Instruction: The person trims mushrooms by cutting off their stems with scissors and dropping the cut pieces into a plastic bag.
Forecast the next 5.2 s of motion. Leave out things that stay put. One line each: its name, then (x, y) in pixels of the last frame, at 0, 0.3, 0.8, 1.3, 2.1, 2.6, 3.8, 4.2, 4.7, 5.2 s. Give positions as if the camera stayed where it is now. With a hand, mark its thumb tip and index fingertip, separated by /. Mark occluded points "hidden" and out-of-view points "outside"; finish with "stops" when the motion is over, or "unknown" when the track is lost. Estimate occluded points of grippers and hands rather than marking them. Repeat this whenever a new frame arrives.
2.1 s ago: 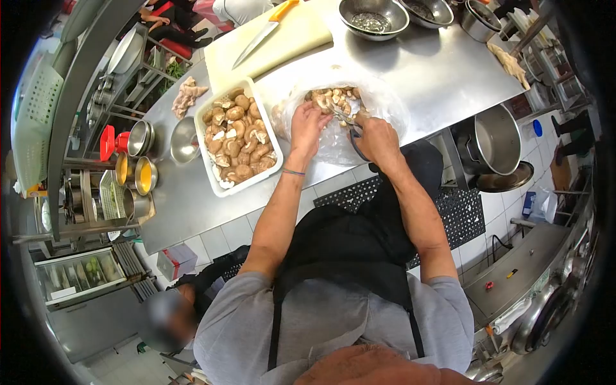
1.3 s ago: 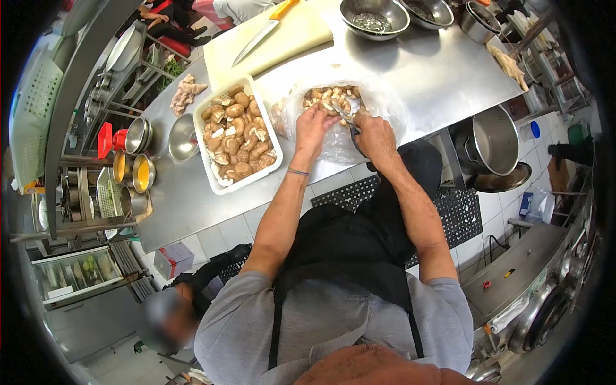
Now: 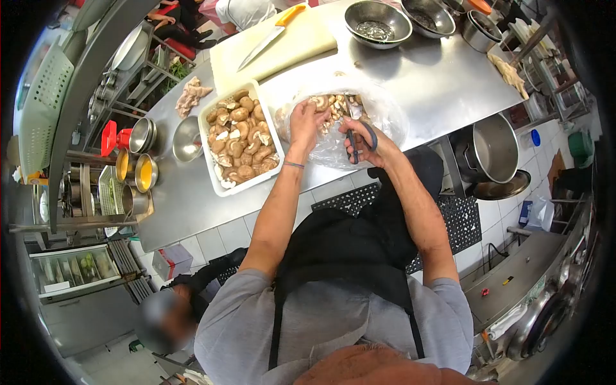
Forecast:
dark-handled scissors: (352, 129) (346, 133) (351, 135) (375, 113) (361, 121) (393, 109) (355, 130) (351, 133) (350, 136) (356, 128)
brown shiitake mushroom: (319, 103) (325, 112) (332, 121) (316, 115) hidden hidden hidden hidden hidden hidden
left hand: (315, 103)/(316, 100) (324, 101)/(323, 102) (332, 109)/(331, 110) (315, 103)/(319, 102) (261, 110)/(252, 102) (292, 103)/(280, 93) (309, 108)/(319, 103) (316, 108)/(326, 106) (320, 112)/(331, 113) (314, 108)/(324, 110)
right hand: (346, 118)/(342, 134) (334, 129)/(344, 144) (335, 132)/(345, 143) (365, 103)/(360, 117) (348, 117)/(351, 126) (381, 100)/(378, 108) (351, 141)/(360, 127) (353, 142)/(357, 129) (360, 141)/(357, 135) (340, 128)/(345, 133)

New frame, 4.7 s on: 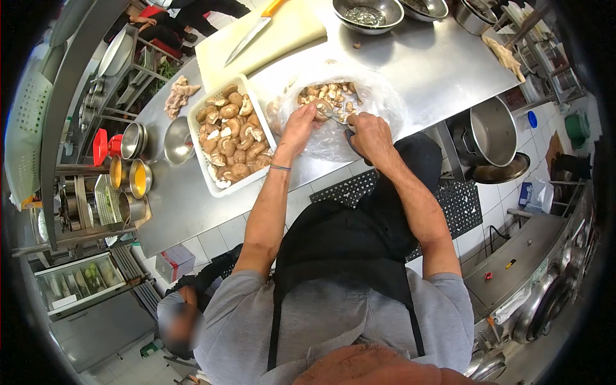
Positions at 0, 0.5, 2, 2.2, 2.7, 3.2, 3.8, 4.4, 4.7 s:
dark-handled scissors: (346, 126) (351, 118) (338, 127) (337, 127) (359, 112) (368, 105) (368, 105) (353, 98) (362, 95)
left hand: (312, 103)/(325, 104) (306, 100)/(317, 101) (318, 99)/(317, 103) (319, 100)/(319, 104) (307, 98)/(312, 98) (350, 99)/(338, 93) (327, 118)/(316, 109) (264, 138)/(254, 119) (274, 137)/(263, 118)
right hand: (356, 131)/(353, 125) (335, 120)/(340, 124) (324, 121)/(333, 136) (323, 124)/(334, 138) (343, 107)/(348, 121) (353, 100)/(354, 106) (351, 103)/(354, 108) (341, 104)/(350, 102) (349, 102)/(358, 97)

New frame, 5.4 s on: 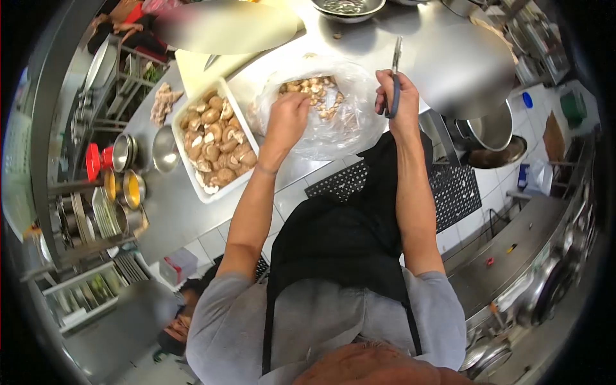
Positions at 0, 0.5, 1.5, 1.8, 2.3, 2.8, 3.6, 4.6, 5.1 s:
dark-handled scissors: (394, 79) (382, 79) (330, 116) (328, 119) (329, 120) (335, 100) (341, 94) (345, 92) (336, 103)
brown shiitake mushroom: hidden hidden (296, 97) (298, 102) (307, 107) (314, 113) hidden hidden hidden
left hand: (309, 103)/(310, 98) (348, 116)/(346, 113) (285, 95)/(299, 93) (286, 98)/(302, 93) (297, 97)/(313, 97) (304, 100)/(318, 102) (212, 181)/(197, 171) (334, 124)/(330, 121) (296, 104)/(298, 90)
right hand: (379, 73)/(379, 76) (366, 74)/(368, 77) (324, 128)/(332, 117) (328, 128)/(333, 118) (340, 125)/(339, 119) (321, 107)/(331, 94) (329, 104)/(340, 90) (337, 99)/(346, 88) (328, 114)/(336, 101)

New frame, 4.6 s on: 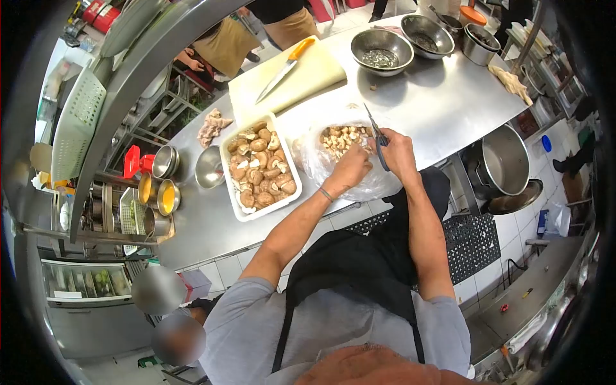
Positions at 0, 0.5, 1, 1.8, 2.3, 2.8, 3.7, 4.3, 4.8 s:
dark-handled scissors: (378, 136) (370, 145) (366, 149) (295, 215) (296, 219) (315, 183) (373, 174) (368, 176) (365, 171)
brown shiitake mushroom: hidden (340, 145) (331, 141) hidden hidden hidden (328, 149) (328, 141) (339, 148)
left hand: (367, 164)/(364, 162) (337, 143)/(339, 132) (324, 135)/(333, 135) (351, 140)/(350, 130) (353, 140)/(352, 129) (348, 137)/(346, 127) (317, 148)/(324, 143) (317, 139)/(327, 138) (328, 143)/(338, 143)
right hand: (372, 141)/(379, 132) (363, 153)/(371, 143) (357, 159)/(362, 147) (306, 219)/(308, 214) (312, 222)/(313, 219) (336, 189)/(334, 184) (371, 177)/(373, 170) stops

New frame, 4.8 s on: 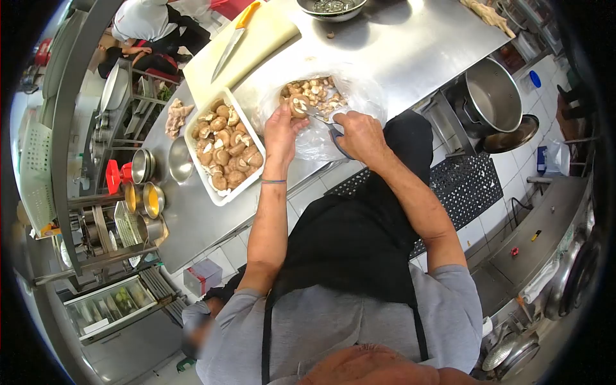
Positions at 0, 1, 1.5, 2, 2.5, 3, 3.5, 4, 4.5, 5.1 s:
dark-handled scissors: (332, 125) (330, 129) (329, 132) (327, 127) (328, 130) (334, 119) (343, 106) (342, 110) (351, 103) (386, 84)
left hand: (285, 104)/(297, 101) (295, 108)/(306, 108) (293, 111)/(305, 109) (286, 103)/(285, 101) (303, 107)/(304, 109) (287, 106)/(291, 106) (288, 102)/(288, 101) (242, 115)/(237, 112) (231, 153)/(211, 141) (333, 102)/(331, 101)
right hand: (339, 134)/(340, 122) (331, 135)/(332, 129) (323, 138)/(328, 131) (312, 130)/(324, 139) (310, 131)/(323, 139) (319, 119)/(326, 129) (329, 106)/(333, 115) (326, 113)/(329, 119) (337, 102)/(339, 108) (369, 80)/(371, 82)

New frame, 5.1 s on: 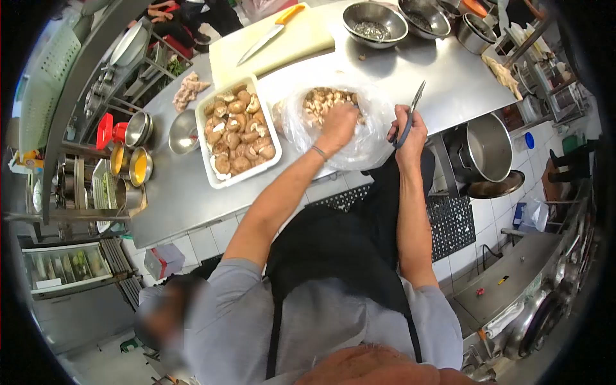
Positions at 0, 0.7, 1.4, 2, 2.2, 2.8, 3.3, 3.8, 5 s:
dark-handled scissors: (410, 115) (400, 114) (391, 119) (347, 138) (346, 137) (343, 140) (346, 140) (346, 137) (351, 134)
brown shiitake mushroom: hidden hidden (330, 99) (320, 106) (321, 107) (321, 111) (328, 117) (327, 114) (313, 100)
left hand: (354, 118)/(352, 117) (379, 111)/(377, 105) (332, 101)/(329, 90) (309, 101)/(323, 100) (310, 103)/(319, 97) (309, 107)/(322, 100) (320, 112)/(333, 108) (315, 108)/(328, 104) (313, 100)/(309, 94)
right hand: (397, 107)/(397, 109) (389, 107)/(389, 108) (378, 115)/(378, 118) (342, 145)/(351, 138) (340, 147)/(348, 143) (338, 148)/(348, 139) (349, 148)/(350, 139) (338, 136)/(340, 144) (339, 129)/(342, 141)

